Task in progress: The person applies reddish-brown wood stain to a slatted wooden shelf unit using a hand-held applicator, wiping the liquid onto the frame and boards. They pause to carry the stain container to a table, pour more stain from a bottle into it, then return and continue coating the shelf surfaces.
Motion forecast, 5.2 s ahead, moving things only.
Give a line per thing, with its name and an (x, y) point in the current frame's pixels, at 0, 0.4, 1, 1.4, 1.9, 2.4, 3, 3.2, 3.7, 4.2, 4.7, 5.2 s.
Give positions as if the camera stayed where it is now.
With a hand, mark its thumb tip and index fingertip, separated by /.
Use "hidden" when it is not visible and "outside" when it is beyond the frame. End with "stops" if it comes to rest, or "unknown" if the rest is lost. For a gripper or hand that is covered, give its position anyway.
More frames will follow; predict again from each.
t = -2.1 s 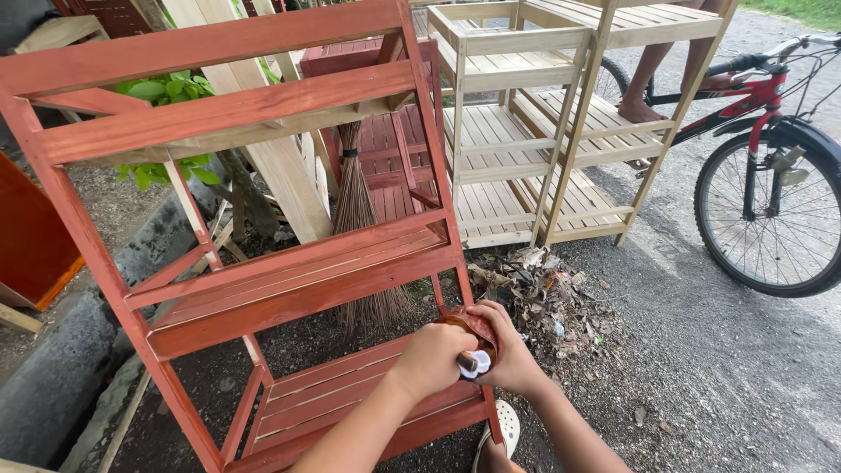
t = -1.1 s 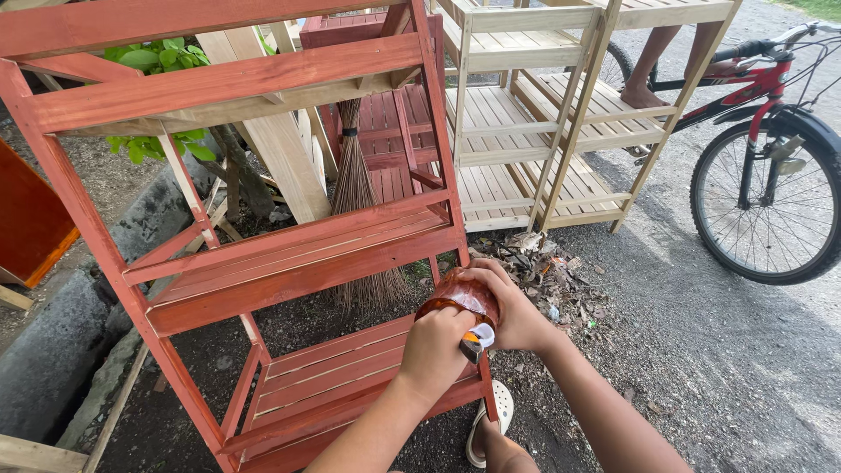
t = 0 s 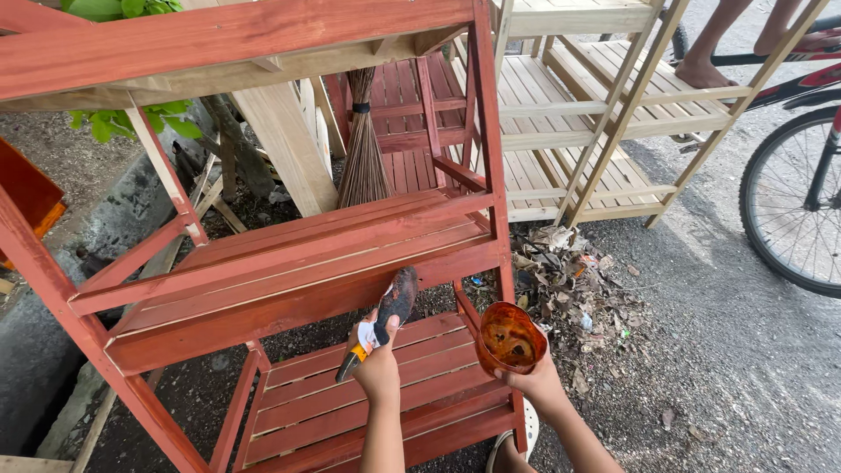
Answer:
paintbrush with cloth-wrapped handle: (378, 325) (283, 362) (478, 289) (435, 307) (417, 325) (435, 326) (177, 422) (282, 360) (213, 396) (223, 399) (124, 422) (231, 358)
stained plastic cup: (511, 340) (507, 346) (544, 346) (562, 346) (560, 347) (543, 345) (469, 352) (461, 349) (462, 339) (405, 355) (406, 358) (420, 350)
left hand: (395, 316)/(382, 315) (301, 351)/(285, 347) (482, 285)/(473, 282) (447, 299)/(436, 295) (431, 318)/(419, 316) (441, 319)/(429, 312) (203, 411)/(167, 414) (296, 357)/(281, 347) (227, 392)/(196, 397) (239, 395)/(219, 394) (148, 404)/(129, 413) (245, 349)/(232, 352)
right hand: (498, 373)/(520, 325) (493, 379)/(500, 343) (529, 377)/(535, 344) (547, 377)/(554, 341) (545, 379)/(549, 348) (530, 378)/(532, 346) (461, 387)/(465, 348) (453, 384)/(457, 347) (456, 375)/(457, 336) (397, 392)/(402, 349) (399, 398)/(406, 353) (414, 389)/(417, 348)

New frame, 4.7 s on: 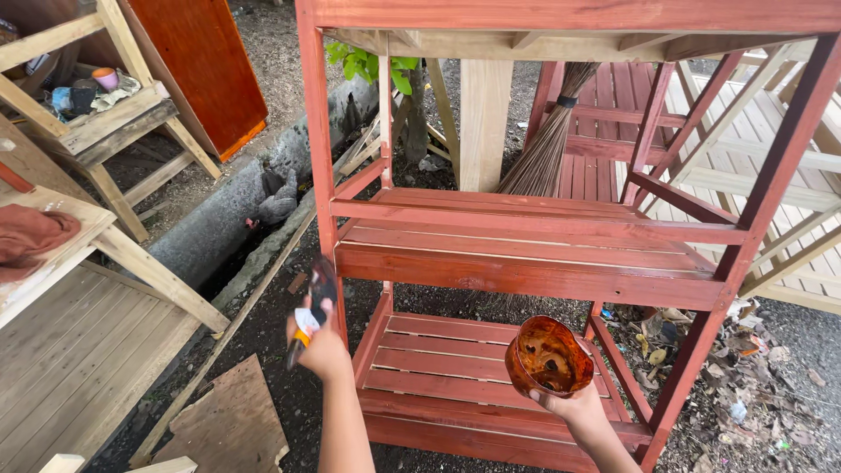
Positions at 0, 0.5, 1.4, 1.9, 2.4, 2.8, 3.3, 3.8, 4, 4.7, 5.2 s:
paintbrush with cloth-wrapped handle: (313, 310) (408, 293) (432, 303) (531, 308) (463, 325) (428, 318) (458, 323) (339, 302) (316, 307) (462, 306) (602, 320)
stained plastic cup: (549, 359) (565, 357) (670, 394) (651, 389) (649, 385) (645, 387) (635, 383) (622, 378) (620, 380) (646, 388) (737, 414)
left hand: (331, 303)/(318, 305) (420, 291)/(409, 289) (437, 295)/(428, 298) (534, 301)/(520, 306) (470, 313)/(463, 324) (439, 309)/(428, 315) (463, 308)/(454, 313) (343, 289)/(328, 297) (323, 295)/(312, 305) (472, 302)/(467, 297) (617, 317)/(609, 307)
right hand: (534, 391)/(546, 354) (551, 390)/(560, 354) (648, 426)/(657, 391) (631, 423)/(639, 390) (629, 419)/(639, 387) (625, 421)/(632, 390) (615, 415)/(621, 383) (605, 412)/(614, 377) (604, 412)/(622, 368) (627, 419)/(661, 372) (705, 443)/(716, 412)

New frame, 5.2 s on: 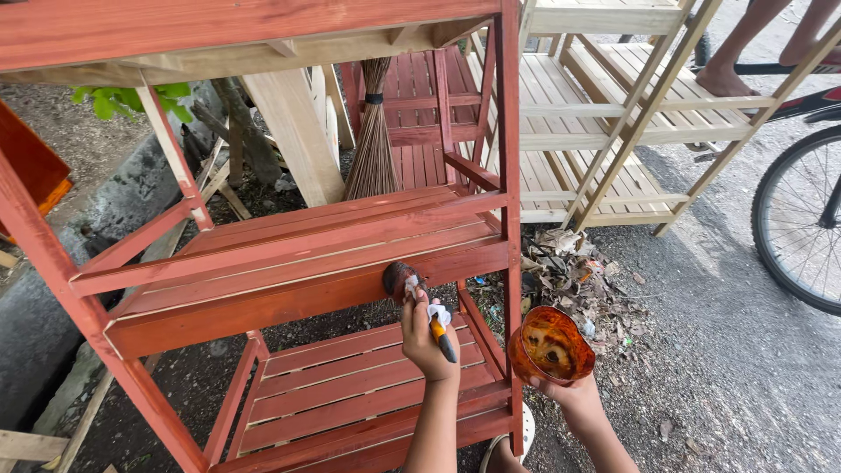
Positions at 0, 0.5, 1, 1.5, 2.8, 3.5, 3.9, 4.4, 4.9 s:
paintbrush with cloth-wrapped handle: (420, 307) (511, 286) (442, 276) (465, 217) (79, 283) (148, 293) (192, 293) (203, 300) (194, 301)
stained plastic cup: (551, 347) (591, 352) (608, 351) (587, 334) (412, 334) (334, 328) (341, 324) (338, 300) (335, 299)
left hand: (433, 300)/(423, 293) (523, 293)/(511, 268) (449, 261)/(448, 266) (479, 218)/(468, 219) (98, 286)/(66, 281) (127, 303)/(129, 288) (172, 300)/(171, 291) (182, 308)/(175, 299) (178, 312)/(174, 294)
right hand: (533, 382)/(539, 350) (572, 384)/(581, 353) (587, 383)/(594, 355) (569, 366)/(583, 332) (400, 371)/(426, 308) (339, 370)/(345, 303) (346, 361)/(344, 301) (340, 334)/(342, 277) (332, 332)/(341, 277)

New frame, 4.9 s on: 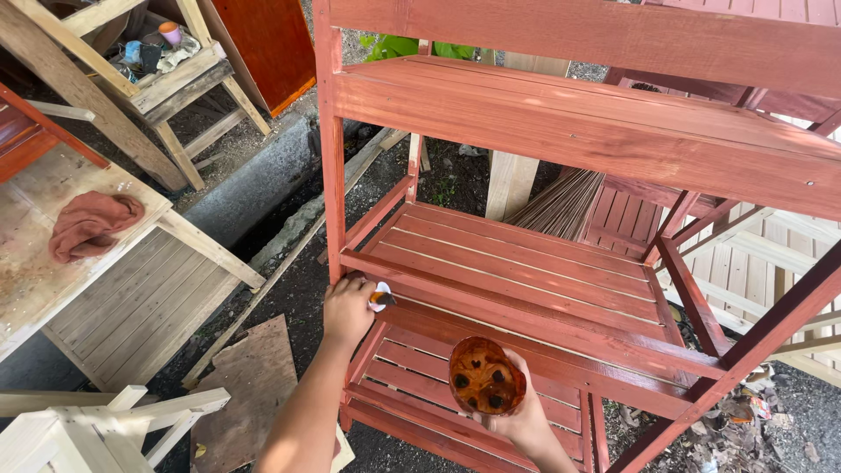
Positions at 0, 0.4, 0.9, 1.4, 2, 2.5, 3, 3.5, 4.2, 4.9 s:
paintbrush with cloth-wrapped handle: (380, 297) (397, 330) (354, 277) (499, 325) (617, 388) (675, 457) outside outside outside outside
stained plastic cup: (486, 377) (503, 379) (502, 387) (600, 406) (732, 461) (665, 437) (485, 455) outside outside outside
left hand: (366, 300)/(370, 286) (392, 343)/(398, 325) (351, 284)/(351, 281) (499, 333)/(499, 321) (637, 389)/(620, 379) (692, 465)/(679, 438) outside outside outside outside
right hand: (474, 414)/(498, 353) (492, 418)/(512, 354) (493, 425)/(516, 363) (587, 447)/(611, 381) outside/(747, 447) outside/(667, 395) outside/(483, 431) outside outside outside

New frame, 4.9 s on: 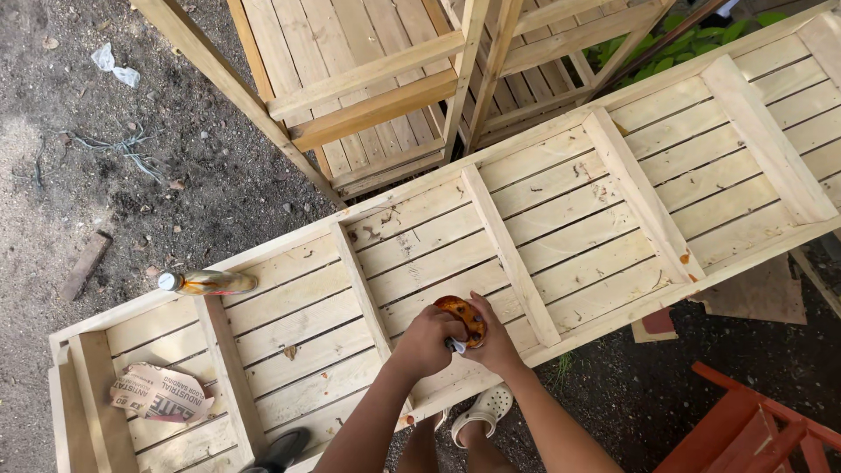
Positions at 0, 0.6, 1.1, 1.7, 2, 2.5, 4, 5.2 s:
paintbrush with cloth-wrapped handle: (455, 343) (462, 332) (471, 344) (472, 348) (452, 342) (474, 348) (454, 346) (454, 346)
stained plastic cup: (460, 321) (471, 324) (475, 327) (460, 326) (461, 326) hidden (452, 353) (452, 353)
dark varnish bottle: (277, 453) (277, 453) (277, 453) (277, 453) (277, 453) (277, 453) (277, 453) (310, 443)
left hand: (443, 346)/(463, 338) (455, 329)/(463, 329) (463, 352)/(476, 334) (465, 359)/(478, 345) (439, 357)/(450, 350) (462, 347)/(478, 339) (403, 375)/(418, 332) outside/(268, 471)
right hand: (456, 348)/(470, 296) (462, 353)/(472, 300) (473, 357)/(480, 302) (464, 355)/(472, 297) (463, 347)/(472, 295) (455, 363)/(483, 306) (465, 373)/(499, 334) (305, 463)/(301, 428)

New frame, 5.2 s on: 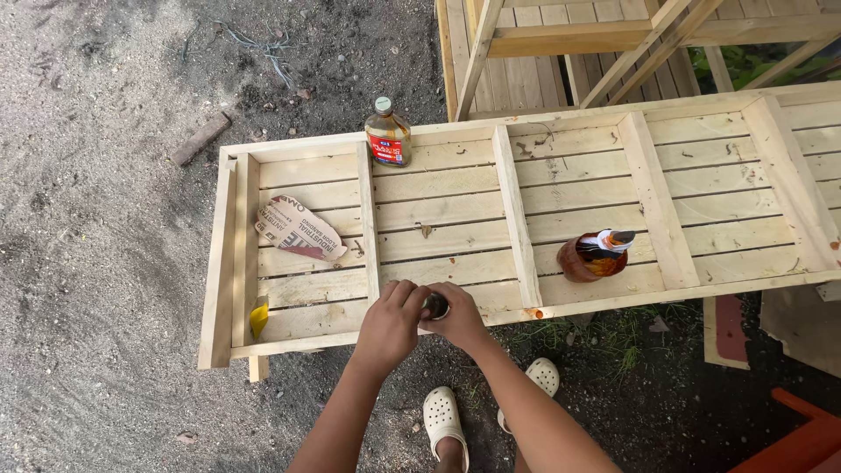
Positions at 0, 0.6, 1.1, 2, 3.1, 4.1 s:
dark varnish bottle: (432, 306) (563, 332) (627, 337) (603, 343) (619, 334) (585, 330)
left hand: (420, 311)/(427, 292) (564, 320)/(573, 298) (646, 321)/(614, 306) (609, 324)/(587, 319) (595, 319)/(623, 316) (581, 297)/(589, 291)
right hand: (422, 324)/(426, 292) (531, 337)/(546, 316) (594, 348)/(605, 318) (566, 360)/(576, 335) (578, 343)/(602, 333) (561, 340)/(582, 332)

